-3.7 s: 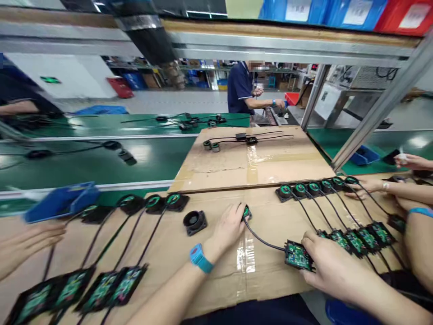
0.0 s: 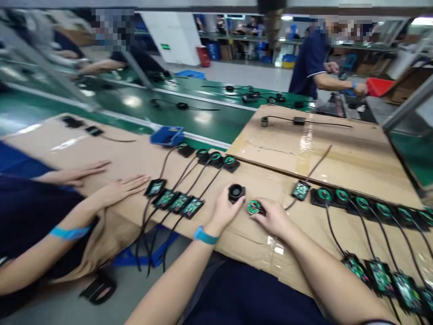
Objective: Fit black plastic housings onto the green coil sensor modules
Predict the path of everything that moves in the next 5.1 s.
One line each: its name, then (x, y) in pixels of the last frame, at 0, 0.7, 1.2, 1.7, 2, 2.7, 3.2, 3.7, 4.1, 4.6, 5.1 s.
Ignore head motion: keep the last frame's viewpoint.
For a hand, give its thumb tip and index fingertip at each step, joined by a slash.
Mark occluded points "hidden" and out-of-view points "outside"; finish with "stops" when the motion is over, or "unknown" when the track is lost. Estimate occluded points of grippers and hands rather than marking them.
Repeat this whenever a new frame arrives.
green coil sensor module with cable and circuit box: (300, 190) (298, 190) (298, 191) (296, 191) (296, 191) (290, 203) (293, 204) (297, 210) (318, 238) (326, 279) (350, 313)
black plastic housing: (236, 192) (236, 193) (243, 196) (249, 207) (249, 207) (247, 203) (249, 206) (250, 209) (284, 223) (305, 255) (353, 298)
left hand: (241, 196)/(234, 184) (242, 198)/(236, 187) (248, 202)/(242, 188) (248, 212)/(250, 197) (252, 211)/(251, 197) (228, 212)/(229, 190) (221, 217)/(228, 197) (214, 256)/(220, 232) (280, 270)/(262, 214) (290, 262)/(298, 230) (274, 276)/(271, 245)
right hand: (251, 215)/(252, 201) (252, 213)/(251, 200) (260, 203)/(262, 188) (249, 214)/(249, 198) (248, 212)/(247, 197) (250, 208)/(256, 193) (247, 211)/(250, 201) (248, 211)/(251, 202) (283, 242)/(300, 217) (324, 297)/(327, 283) (346, 297)/(346, 267)

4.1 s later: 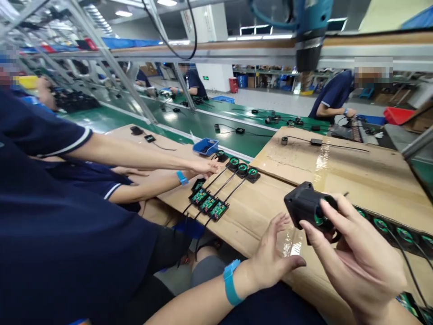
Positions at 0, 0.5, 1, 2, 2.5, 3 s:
green coil sensor module with cable and circuit box: (332, 226) (336, 260) (363, 316) (340, 267) outside hidden
black plastic housing: (308, 208) (325, 249) (355, 277) (296, 227) hidden outside
left hand: (299, 261)/(284, 215) (309, 248)/(315, 228) (292, 268)/(288, 247) (282, 265)/(278, 258) (314, 271)/(306, 256) unknown
right hand: (306, 225)/(320, 202) (336, 272)/(338, 258) (358, 294)/(359, 273) (294, 234)/(296, 230) unknown

